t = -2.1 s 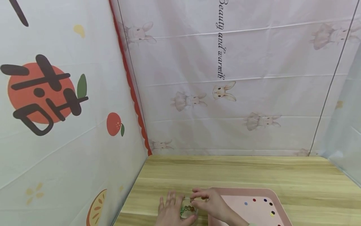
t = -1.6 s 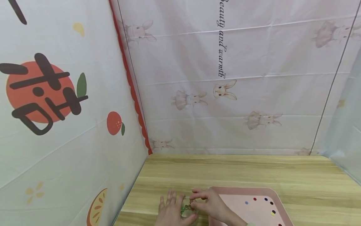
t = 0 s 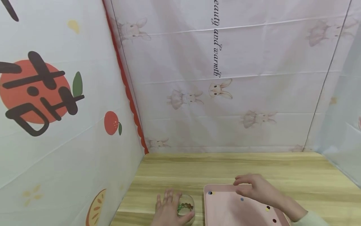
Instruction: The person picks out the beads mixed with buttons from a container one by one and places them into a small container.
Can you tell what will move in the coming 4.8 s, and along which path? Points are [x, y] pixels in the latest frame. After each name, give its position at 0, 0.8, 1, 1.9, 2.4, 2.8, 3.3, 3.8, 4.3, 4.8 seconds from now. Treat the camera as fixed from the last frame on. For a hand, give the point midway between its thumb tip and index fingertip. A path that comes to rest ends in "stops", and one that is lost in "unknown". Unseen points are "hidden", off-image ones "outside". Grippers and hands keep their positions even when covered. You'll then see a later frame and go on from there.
clear glass bead: hidden hidden hidden hidden hidden hidden [252, 211] [233, 194] [215, 187] [202, 190]

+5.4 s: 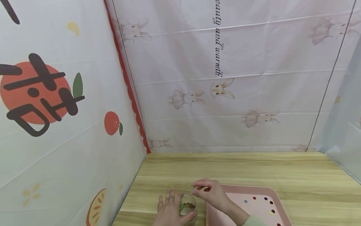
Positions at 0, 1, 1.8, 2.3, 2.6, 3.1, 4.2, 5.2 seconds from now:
clear glass bead: [193, 188] [187, 201] [186, 203] hidden hidden hidden hidden hidden
right hand: [189, 188] [184, 199] [183, 202] [190, 197] [212, 200] unknown

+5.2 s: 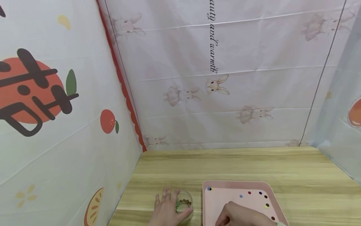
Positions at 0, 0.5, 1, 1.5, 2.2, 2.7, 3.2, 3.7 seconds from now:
green glass bead: hidden hidden hidden [205, 205] [200, 184] [194, 180] [189, 181] [185, 188]
right hand: outside outside outside [203, 205] [199, 185] [193, 180] [187, 181] [183, 188]

